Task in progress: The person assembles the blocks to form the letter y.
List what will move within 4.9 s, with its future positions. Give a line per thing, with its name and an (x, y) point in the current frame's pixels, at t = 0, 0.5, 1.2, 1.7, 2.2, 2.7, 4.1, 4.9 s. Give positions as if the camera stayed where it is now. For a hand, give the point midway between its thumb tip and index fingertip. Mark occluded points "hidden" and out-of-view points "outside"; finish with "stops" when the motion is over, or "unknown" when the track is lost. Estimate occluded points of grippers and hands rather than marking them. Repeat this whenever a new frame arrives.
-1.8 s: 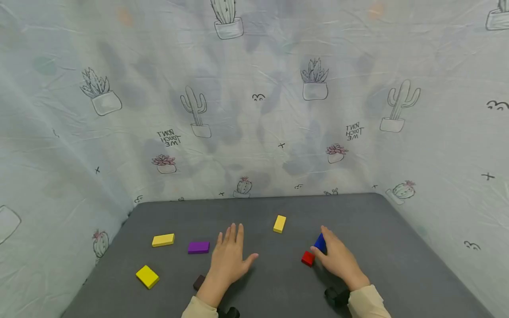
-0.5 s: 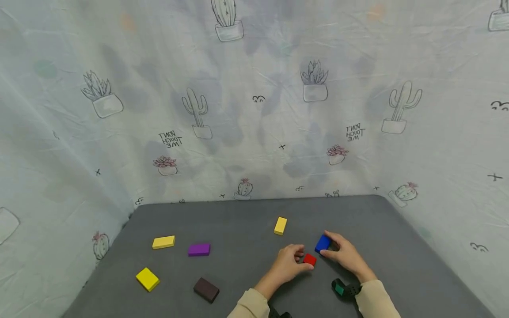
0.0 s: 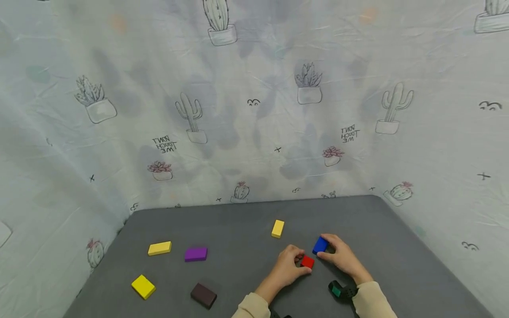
small red square block: (308, 262) (307, 263) (306, 261) (305, 261) (299, 265) (283, 263) (265, 261) (265, 259)
blue rectangular block: (321, 246) (320, 246) (322, 246) (321, 247) (317, 247) (302, 247) (272, 243) (271, 244)
left hand: (308, 264) (308, 267) (306, 265) (305, 265) (300, 268) (283, 266) (265, 264) (265, 261)
right hand: (318, 245) (317, 246) (318, 246) (317, 246) (313, 247) (298, 246) (269, 243) (269, 243)

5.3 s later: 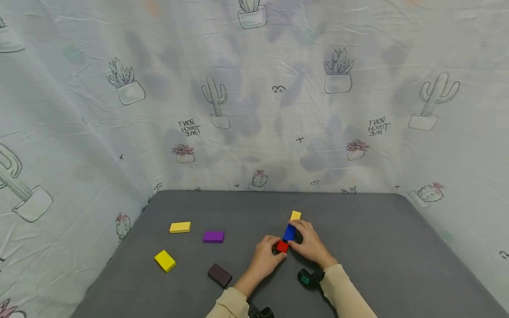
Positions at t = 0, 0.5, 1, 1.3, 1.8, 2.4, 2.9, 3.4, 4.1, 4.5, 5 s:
left hand: (282, 250) (284, 248) (285, 245) (286, 246) (278, 247) (239, 252) (223, 265) (220, 274) (220, 276) (220, 274) (223, 269)

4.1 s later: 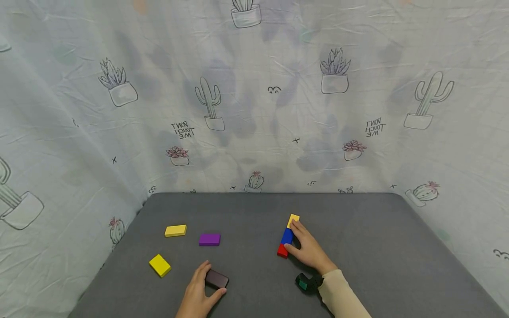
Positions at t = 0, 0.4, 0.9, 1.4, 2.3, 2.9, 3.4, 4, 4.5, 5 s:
dark brown rectangular block: (217, 279) (217, 277) (220, 274) (225, 265) (259, 245) (271, 243) (273, 243) (274, 246) stops
left hand: (216, 280) (216, 279) (219, 274) (224, 264) (257, 244) (269, 242) stops

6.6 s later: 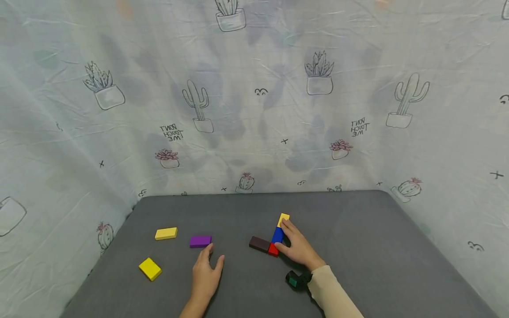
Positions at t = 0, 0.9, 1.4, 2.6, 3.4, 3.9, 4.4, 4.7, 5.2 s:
purple rectangular block: (200, 241) (200, 241) (201, 240) (205, 239) (214, 234) (227, 234) (237, 234) (240, 235) (242, 235)
left hand: (214, 253) (198, 249) (194, 245) (199, 241) (211, 236) (224, 235) (235, 235) (238, 235) (241, 236)

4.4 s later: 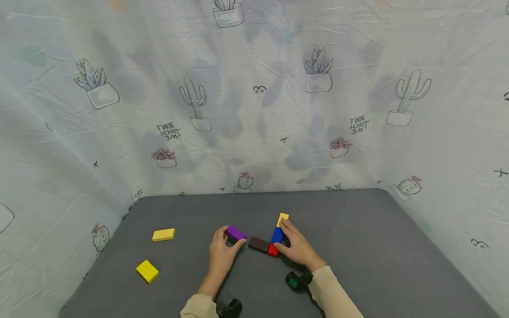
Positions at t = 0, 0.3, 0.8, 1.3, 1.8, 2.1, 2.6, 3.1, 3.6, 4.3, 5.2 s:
left hand: (234, 235) (238, 236) (240, 237) (239, 238) (235, 238) (232, 237) (209, 249) (176, 260) (133, 266) (138, 275) (141, 275)

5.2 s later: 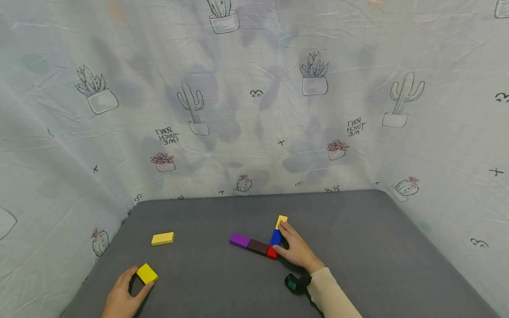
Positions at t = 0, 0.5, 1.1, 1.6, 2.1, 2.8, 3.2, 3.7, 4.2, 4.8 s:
bright yellow rectangular block: (147, 274) (148, 274) (157, 271) (163, 270) (182, 267) (226, 264) (252, 271) (261, 272) (266, 270) (267, 266)
left hand: (140, 279) (140, 279) (150, 276) (157, 275) (177, 269) (222, 265) (249, 270) (260, 271) (264, 271) (265, 269)

